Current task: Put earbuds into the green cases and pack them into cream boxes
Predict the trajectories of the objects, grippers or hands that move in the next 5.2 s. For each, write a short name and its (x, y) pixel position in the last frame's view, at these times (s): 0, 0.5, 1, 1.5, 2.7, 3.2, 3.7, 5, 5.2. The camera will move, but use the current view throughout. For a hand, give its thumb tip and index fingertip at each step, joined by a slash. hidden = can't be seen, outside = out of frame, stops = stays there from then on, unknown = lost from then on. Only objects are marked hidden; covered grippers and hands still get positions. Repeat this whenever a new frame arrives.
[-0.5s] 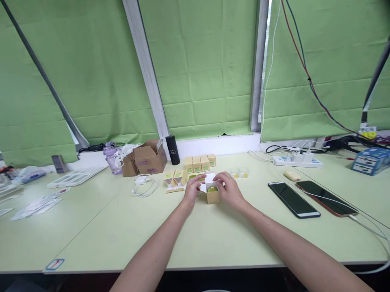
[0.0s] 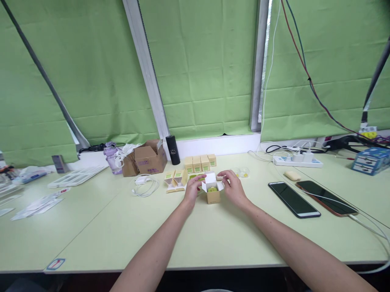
left hand: (203, 184)/(207, 177) (205, 186)/(208, 177) (207, 185)/(207, 177) (211, 186)/(207, 177) stops
right hand: (225, 179)/(218, 177) (225, 181)/(221, 176) (224, 183)/(221, 176) (224, 183)/(221, 177) (215, 184)/(218, 178) stops

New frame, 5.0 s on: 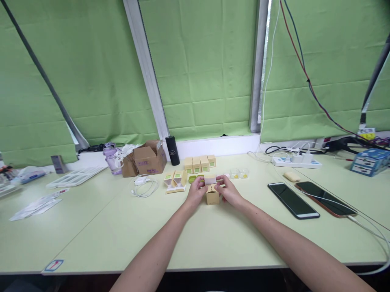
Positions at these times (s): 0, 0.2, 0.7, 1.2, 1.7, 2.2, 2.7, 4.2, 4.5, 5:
right hand: (214, 186)/(216, 180) (214, 186)/(216, 180) (215, 187)/(216, 179) (217, 183)/(217, 179) (218, 188)/(215, 186) (219, 188)/(216, 189) (219, 189)/(217, 191) (220, 193)/(219, 194) (220, 192)/(217, 192) (219, 194)/(214, 187)

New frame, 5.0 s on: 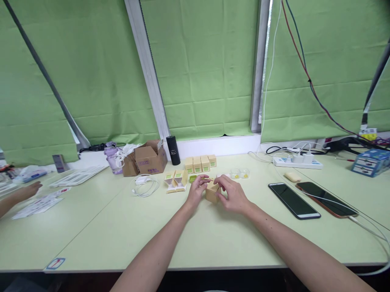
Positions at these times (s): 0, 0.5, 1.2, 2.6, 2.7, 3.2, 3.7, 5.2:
small cream cardboard box: (213, 193) (213, 192) (214, 191) (216, 161) (215, 161) (216, 167) (214, 166) (212, 164)
left hand: (208, 185)/(208, 178) (203, 182)/(204, 178) (200, 184)/(201, 178) (197, 183)/(196, 178) (197, 183)/(197, 178) (197, 183)/(197, 178) (198, 182)/(197, 178) (199, 187)/(203, 186)
right hand: (219, 194)/(215, 186) (224, 188)/(219, 180) (225, 192)/(220, 185) (219, 166)/(219, 158) (218, 167)/(219, 160) (220, 168)/(222, 164) (219, 166)/(220, 162) (218, 170)/(216, 169)

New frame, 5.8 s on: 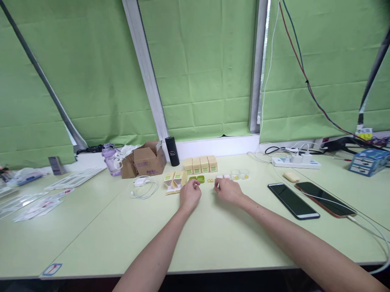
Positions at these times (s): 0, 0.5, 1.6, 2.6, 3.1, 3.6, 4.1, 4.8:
green earbud case shell: (200, 178) (201, 179) (204, 187) (215, 186) (214, 187) stops
left hand: (196, 187)/(200, 185) (196, 184)/(197, 179) (201, 190)/(202, 190) (209, 192)/(211, 186) (210, 193)/(211, 183) (210, 191)/(211, 181) (208, 187)/(209, 181) (205, 184)/(206, 190)
right hand: (217, 188)/(217, 188) (218, 198)/(214, 193) (216, 198)/(214, 192) (217, 192)/(215, 183) (216, 192)/(213, 181) (217, 190)/(216, 178) (216, 188)/(216, 176) (215, 191)/(212, 179)

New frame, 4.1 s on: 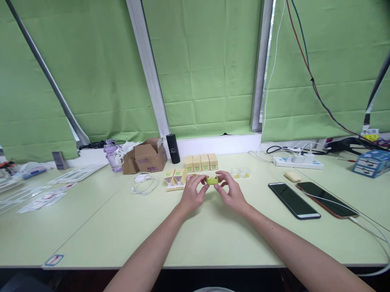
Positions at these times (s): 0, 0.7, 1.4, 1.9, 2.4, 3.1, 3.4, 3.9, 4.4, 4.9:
green earbud case shell: (212, 180) (211, 182) (212, 181) (213, 182) (206, 179) (202, 177) (201, 176) (203, 177) (206, 179) (207, 180)
small yellow insert: hidden hidden hidden hidden hidden hidden (211, 185) (211, 185) (219, 177) (219, 177)
left hand: (208, 184)/(208, 179) (205, 181)/(206, 187) (206, 185)/(207, 192) (209, 188)/(211, 176) (206, 185)/(206, 174) (203, 183)/(200, 172) (203, 182)/(199, 172) (204, 183)/(200, 173) (206, 186)/(203, 175) (207, 186)/(205, 175)
right hand: (216, 185)/(215, 174) (215, 189)/(212, 177) (214, 186)/(213, 177) (214, 184)/(213, 178) (219, 183)/(216, 180) (218, 186)/(213, 184) (218, 192)/(212, 191) (215, 186)/(211, 185) (222, 172)/(222, 178) (222, 174)/(222, 175)

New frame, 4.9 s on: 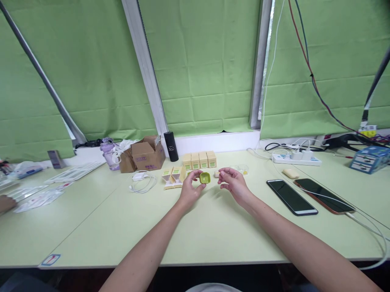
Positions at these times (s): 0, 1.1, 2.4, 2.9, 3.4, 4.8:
green earbud case shell: (205, 178) (207, 179) (210, 183) (210, 184) (209, 181) (211, 181)
small yellow insert: (216, 174) (213, 180) (212, 183) (211, 182) (210, 181) hidden
left hand: (205, 184)/(203, 173) (207, 186)/(205, 175) (210, 189)/(212, 179) (211, 189)/(212, 179) (208, 187)/(209, 177) (209, 181)/(208, 183)
right hand: (220, 171)/(220, 173) (214, 181)/(212, 179) (217, 181)/(214, 186) (215, 182)/(213, 187) (217, 184)/(212, 181) (216, 185)/(210, 177)

